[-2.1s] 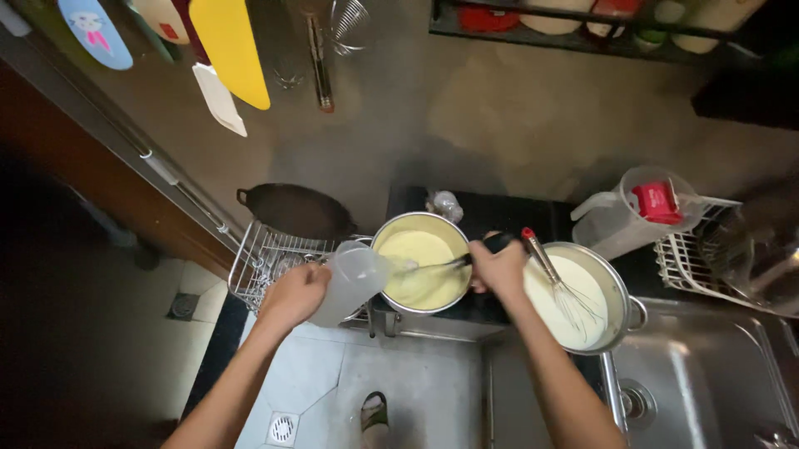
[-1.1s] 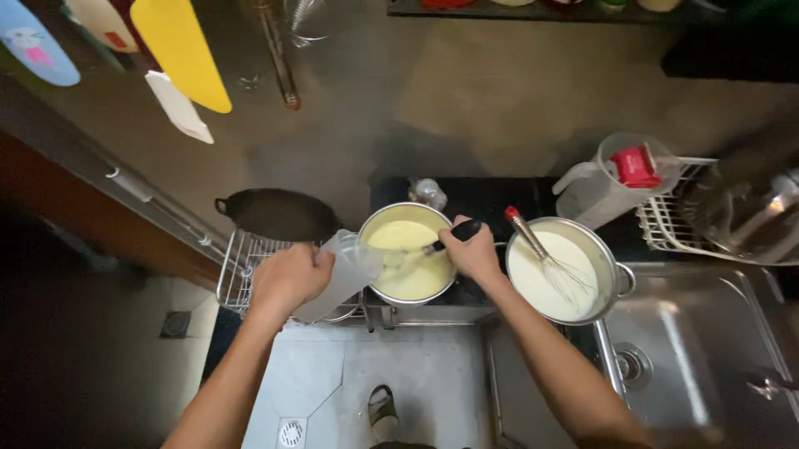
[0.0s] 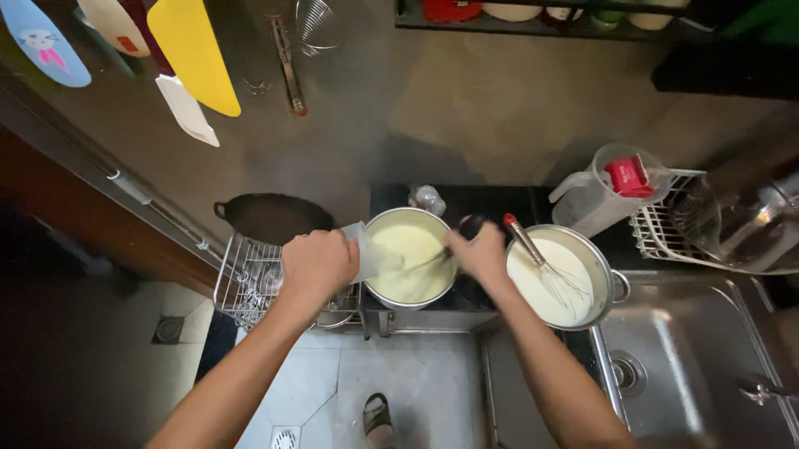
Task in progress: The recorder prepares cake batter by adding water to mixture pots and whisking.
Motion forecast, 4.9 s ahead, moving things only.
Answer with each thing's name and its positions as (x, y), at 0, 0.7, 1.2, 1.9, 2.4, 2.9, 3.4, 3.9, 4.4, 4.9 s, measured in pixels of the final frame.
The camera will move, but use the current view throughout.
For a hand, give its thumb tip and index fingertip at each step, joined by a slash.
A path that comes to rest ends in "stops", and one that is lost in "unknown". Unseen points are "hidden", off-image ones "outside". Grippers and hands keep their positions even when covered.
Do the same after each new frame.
small translucent measuring cup: (355, 253) (338, 224) (361, 211) (338, 239) (318, 257) (326, 282) (320, 282) (321, 286) stops
black-handled whisk: (441, 256) (433, 240) (447, 235) (443, 247) (430, 245) (427, 241) (423, 237) (428, 230) (440, 228) (451, 231)
left hand: (356, 241)/(338, 252) (373, 243)/(358, 240) (373, 254)/(363, 250) (316, 234)/(306, 241) (284, 258)/(286, 279) (290, 286)/(297, 309) (287, 288)/(296, 309) (289, 290)/(298, 312) stops
right hand: (454, 227)/(464, 234) (450, 224)/(461, 234) (451, 220)/(464, 230) (446, 220)/(457, 225) (442, 221)/(455, 227) (439, 219)/(451, 226) (436, 219)/(449, 227) (439, 216)/(451, 222) (442, 215)/(453, 224) (443, 216)/(457, 227)

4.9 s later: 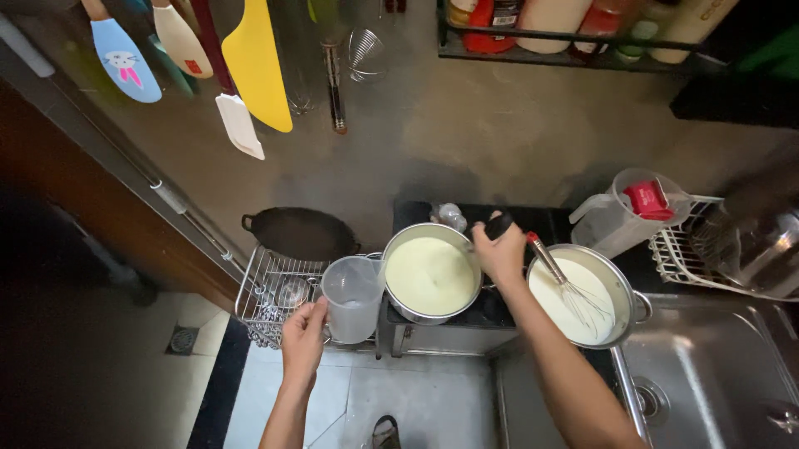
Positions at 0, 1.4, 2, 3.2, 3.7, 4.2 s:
black-handled whisk: (476, 246) (456, 259) (478, 251) (478, 264) (452, 260) (456, 243)

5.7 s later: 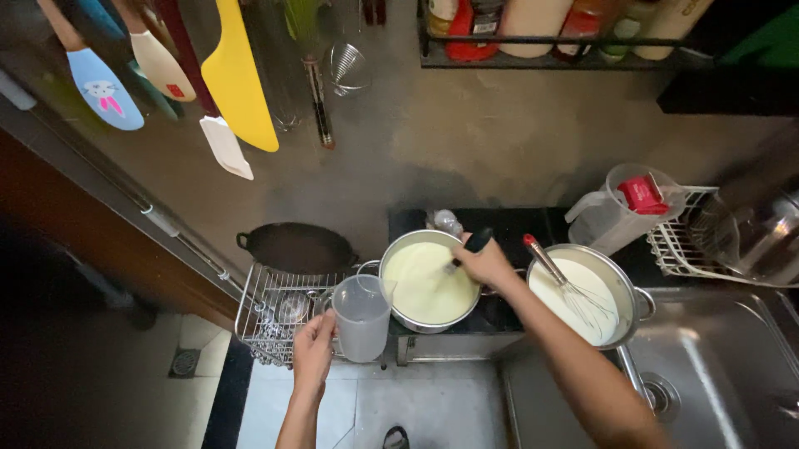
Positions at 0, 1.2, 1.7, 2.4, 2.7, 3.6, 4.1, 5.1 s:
small translucent measuring cup: (362, 317) (362, 317) (362, 317) (370, 332) (370, 339) (377, 353) (374, 350) (543, 338)
left hand: (329, 313)/(339, 333) (329, 315)/(338, 336) (333, 319)/(342, 340) (339, 337)/(348, 358) (337, 347)/(346, 369) (342, 359)/(352, 375) (343, 356)/(350, 377) (539, 374)/(519, 372)
right hand: (461, 238)/(469, 244) (462, 237)/(471, 249) (459, 241)/(470, 248) (461, 241)/(467, 245) (458, 240)/(466, 240) (455, 239)/(462, 240) (464, 238)/(472, 244) (515, 332)/(511, 313)

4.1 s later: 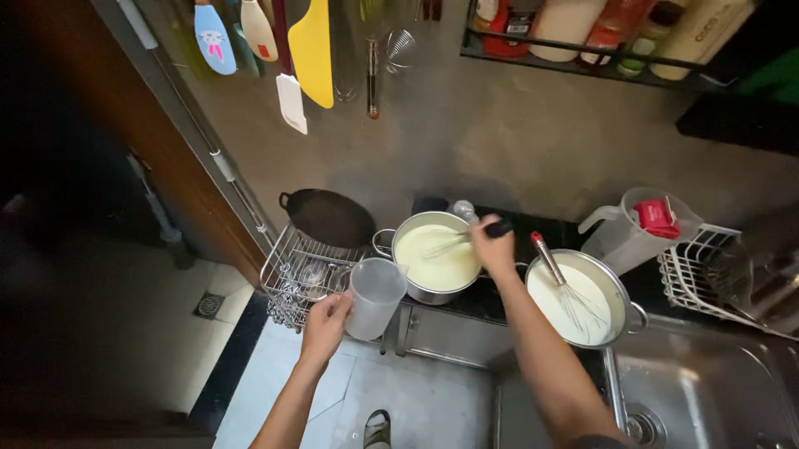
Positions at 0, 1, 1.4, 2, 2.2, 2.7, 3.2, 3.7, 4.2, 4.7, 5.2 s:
small translucent measuring cup: (375, 297) (516, 291) (791, 398) outside outside outside outside outside stops
black-handled whisk: (464, 237) (461, 261) (459, 271) (459, 271) (459, 271) (459, 271) (459, 271) (459, 271) hidden hidden hidden
left hand: (348, 294)/(350, 315) (505, 318)/(488, 315) outside/(771, 434) outside outside outside outside outside outside outside outside
right hand: (477, 224)/(484, 232) (504, 314)/(506, 299) outside outside outside outside outside outside outside outside outside

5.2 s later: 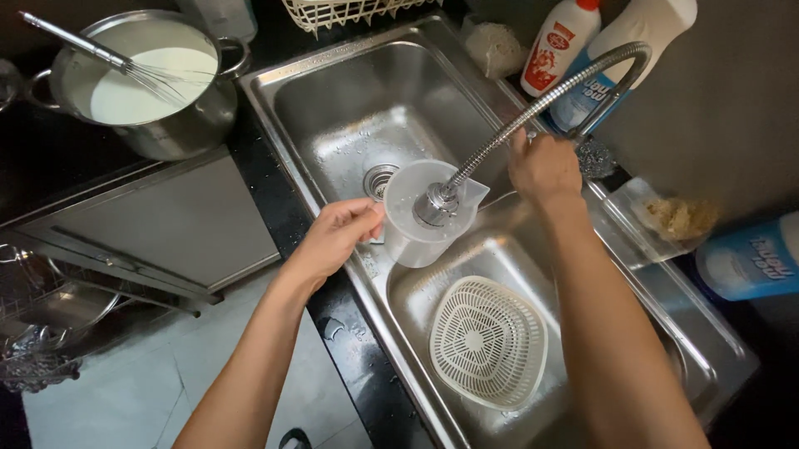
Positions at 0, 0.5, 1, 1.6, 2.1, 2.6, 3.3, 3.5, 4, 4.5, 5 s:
small translucent measuring cup: (427, 213) (427, 213) (427, 213) (423, 210) (422, 210) (428, 212) (432, 214) (430, 213) (441, 219) (447, 239) (404, 204)
chrome faucet with flexible spout: (537, 109) (537, 109) (537, 109) (537, 109) (537, 109) (537, 109) (537, 109) (537, 109) (560, 128) (550, 79) (523, 111)
left hand: (382, 208)/(376, 236) (381, 209)/(377, 236) (383, 210)/(378, 237) (376, 191)/(371, 214) (379, 186)/(369, 205) (381, 188)/(382, 206) (385, 191)/(372, 216) (383, 190)/(373, 216) (399, 214)/(392, 231) (404, 237)/(400, 239) (352, 203)/(365, 207)
right hand: (520, 128)/(532, 156) (520, 130)/(530, 156) (534, 124)/(539, 153) (539, 133)/(539, 134) unknown

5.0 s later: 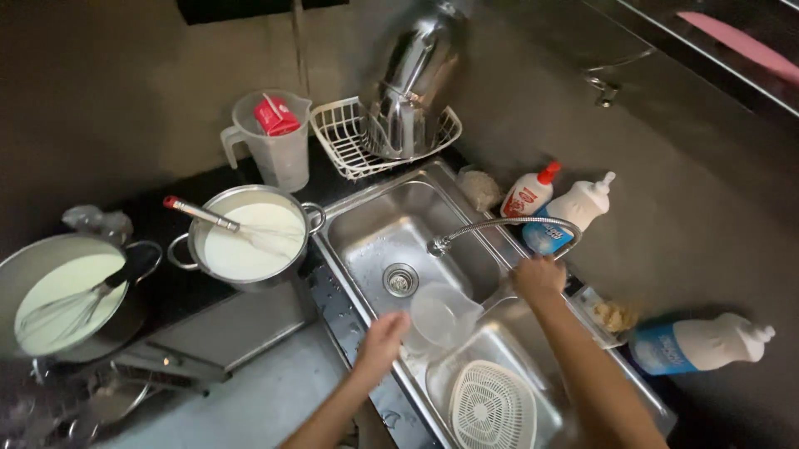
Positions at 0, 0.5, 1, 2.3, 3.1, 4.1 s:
small translucent measuring cup: (441, 321) (350, 170) (271, 95) outside outside outside
black-handled whisk: (95, 293) (95, 293) (95, 293) (95, 293) (126, 261) (96, 271)
left hand: (406, 321)/(411, 321) (286, 150)/(275, 187) (162, 45)/(152, 98) outside outside outside
right hand: (509, 273)/(522, 266) (516, 270)/(520, 269) (503, 282)/(520, 285) (411, 262)/(415, 262) (94, 233)/(110, 238) (78, 239)/(103, 241)

